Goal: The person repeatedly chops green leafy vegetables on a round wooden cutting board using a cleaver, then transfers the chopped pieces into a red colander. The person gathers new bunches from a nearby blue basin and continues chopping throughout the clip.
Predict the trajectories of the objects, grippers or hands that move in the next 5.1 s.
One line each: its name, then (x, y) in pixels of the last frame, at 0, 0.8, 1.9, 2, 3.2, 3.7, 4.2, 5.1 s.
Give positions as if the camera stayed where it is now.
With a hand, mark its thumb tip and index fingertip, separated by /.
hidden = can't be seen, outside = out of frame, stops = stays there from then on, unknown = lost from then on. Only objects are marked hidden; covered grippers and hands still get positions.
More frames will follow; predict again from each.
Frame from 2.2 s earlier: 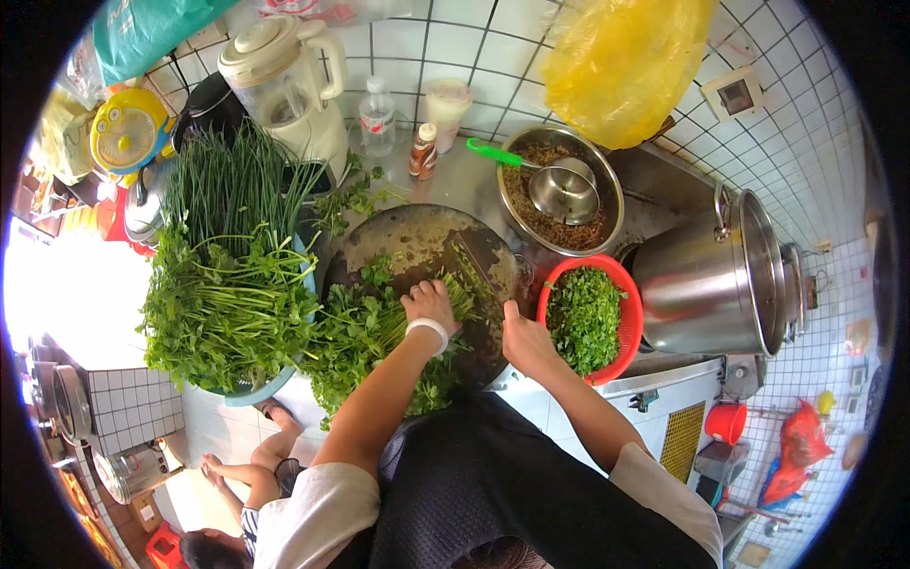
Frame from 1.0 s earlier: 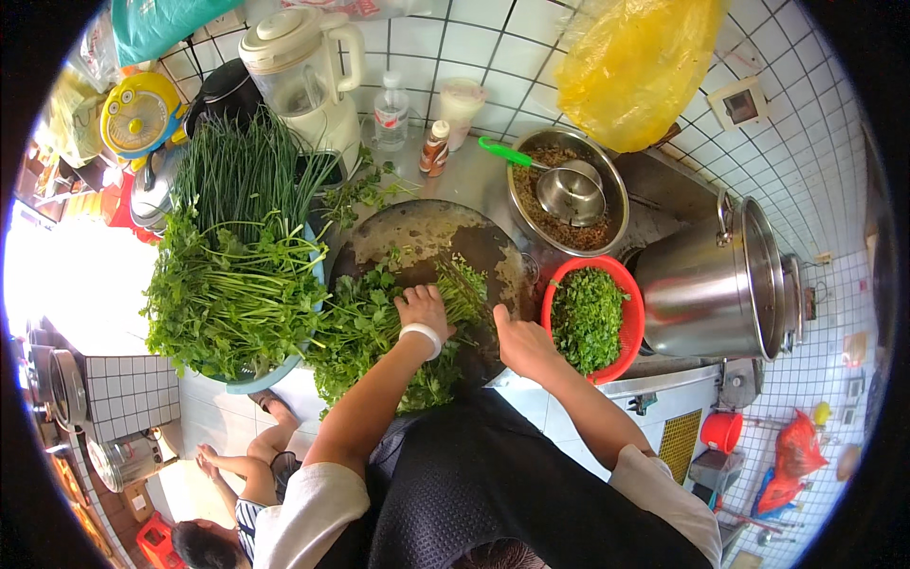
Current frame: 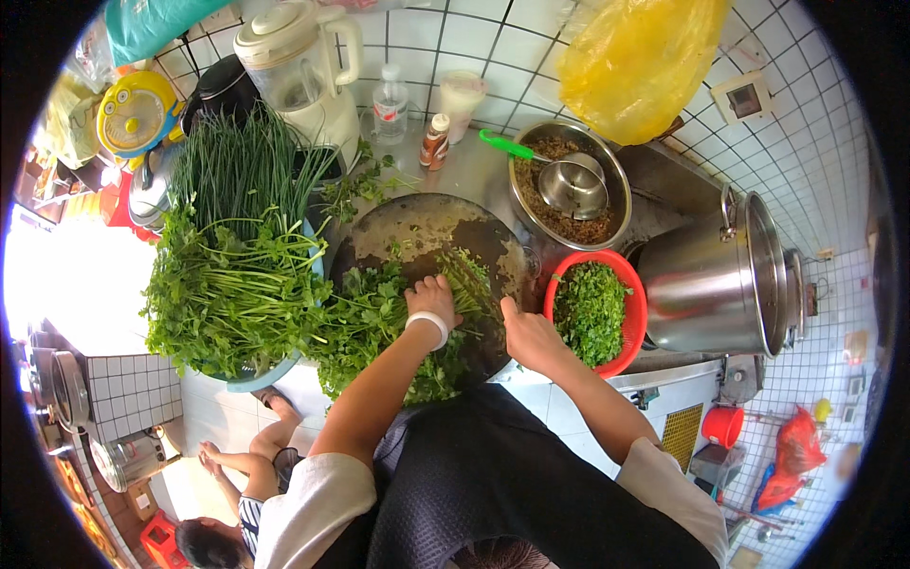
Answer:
steel cleaver: (476, 284) (468, 290) (460, 281) (463, 279) (487, 329) (453, 292) (475, 287) (481, 301)
bunch of leafy greens: (390, 327) (392, 330) (395, 331) (394, 329) (391, 342) (392, 337) (404, 329) (424, 333)
left hand: (459, 320)/(436, 285) (451, 333)/(423, 293) (455, 326)/(425, 283) (456, 326)/(424, 280) (443, 347)/(414, 298) (441, 347)/(419, 306) (454, 332)/(427, 290) (430, 288)/(437, 285)
right hand: (515, 330)/(512, 312) (503, 338)/(500, 321) (485, 329)/(486, 314) (490, 328)/(494, 314) (540, 378)/(534, 361) (481, 334)/(483, 321) (508, 335)/(516, 325) (503, 356)/(513, 346)

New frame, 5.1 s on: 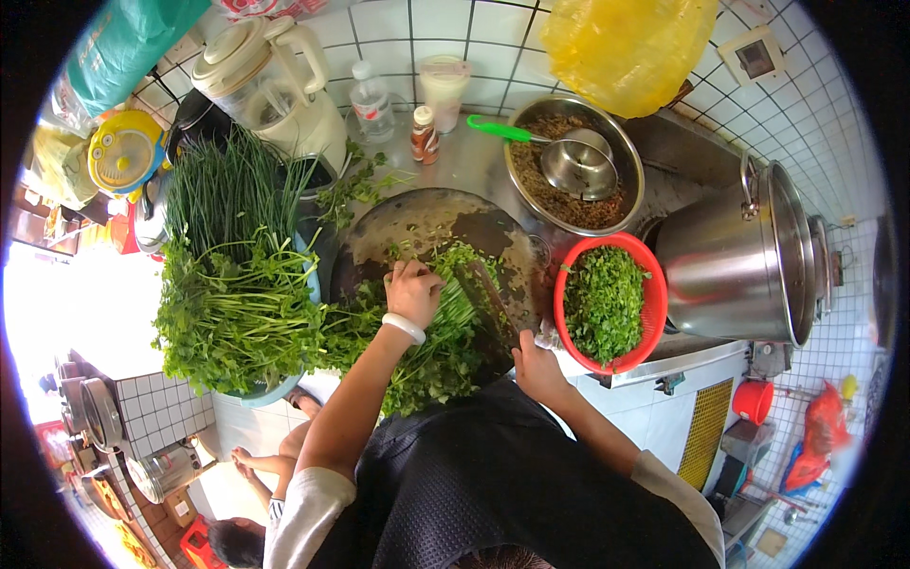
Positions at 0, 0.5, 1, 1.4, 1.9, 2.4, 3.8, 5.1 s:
steel cleaver: (486, 297) (485, 299) (485, 298) (486, 303) (485, 301) (494, 298) (474, 287) (506, 357)
bunch of leafy greens: (419, 346) (419, 346) (419, 346) (419, 346) (419, 346) (419, 346) (394, 342) (409, 355)
small leafy sprig: (431, 279) (429, 278) (404, 258) (371, 189) (347, 212) hidden hidden hidden
left hand: (432, 288)/(439, 284) (434, 289)/(435, 286) (427, 279)/(430, 285) (372, 200)/(364, 196) (349, 186)/(355, 180) (440, 268)/(396, 241) (458, 336)/(424, 300) (442, 339)/(405, 281)
right hand: (513, 353)/(522, 343) (511, 354)/(521, 345) (511, 354)/(520, 345) (512, 353)/(522, 343) (516, 354)/(523, 344) (524, 352)/(533, 342) (515, 332)/(512, 316) (556, 392)/(548, 376)

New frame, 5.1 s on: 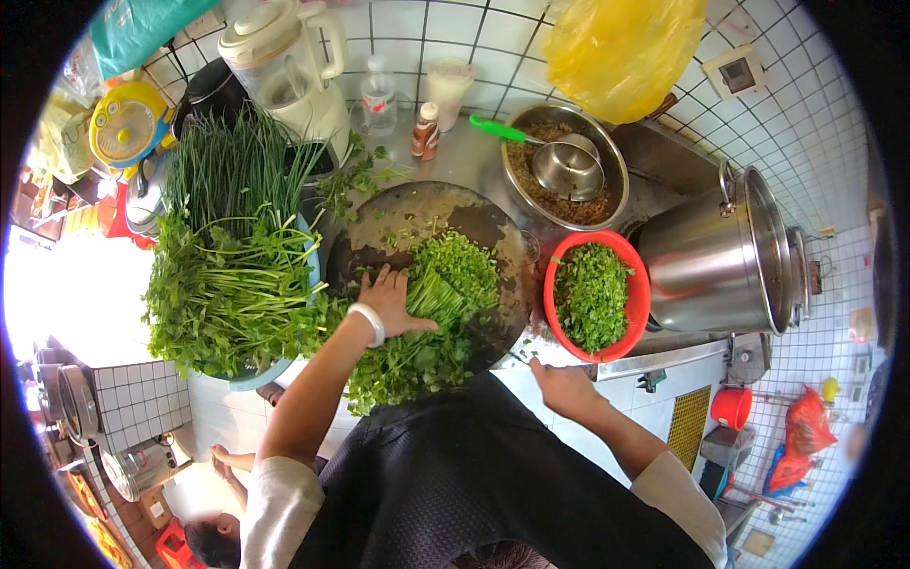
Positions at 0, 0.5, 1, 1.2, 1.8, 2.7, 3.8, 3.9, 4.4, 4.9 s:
steel cleaver: (498, 346) (460, 287) (453, 280) (444, 287) (431, 279) (438, 287) (421, 291) (414, 286) (480, 265) (468, 289)
bunch of leafy greens: (409, 333) (398, 329) (392, 330) (391, 328) (391, 332) (396, 325) (395, 325) (397, 326) (408, 330) (412, 340)
left hand: (435, 327)/(399, 270) (444, 330)/(406, 292) (444, 333)/(409, 297) (444, 332)/(408, 296) (449, 334)/(408, 291) (441, 319)/(413, 294) (423, 315)/(423, 306) (423, 316)/(423, 305) (410, 330)/(387, 299) (458, 337)/(429, 330)
right hand: (547, 379)/(539, 364) (517, 338)/(513, 324) (499, 326)/(496, 312) (494, 333)/(491, 318) (475, 325)/(472, 312) (493, 334)/(490, 319) (475, 337)/(469, 320) (466, 331)/(461, 313) (513, 312)/(519, 293) (509, 320)/(513, 305)

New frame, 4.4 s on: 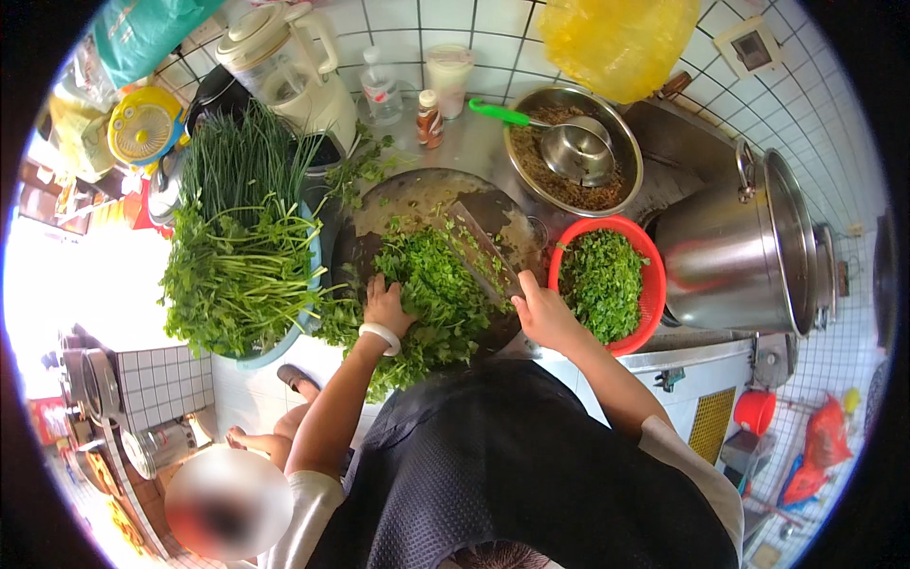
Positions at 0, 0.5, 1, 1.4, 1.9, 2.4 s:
steel cleaver: (481, 252) (470, 276) (443, 286) (431, 295) (432, 297) (418, 281)
left hand: (416, 316)/(395, 284) (463, 324)/(433, 316) (443, 325)/(424, 304) (430, 313)/(421, 298) (437, 324)/(434, 305) (437, 324)/(432, 308)
right hand: (514, 300)/(520, 281) (512, 309)/(516, 294) (499, 323)/(495, 309) (484, 330)/(483, 320) (481, 326)/(476, 314) (469, 320)/(464, 307)

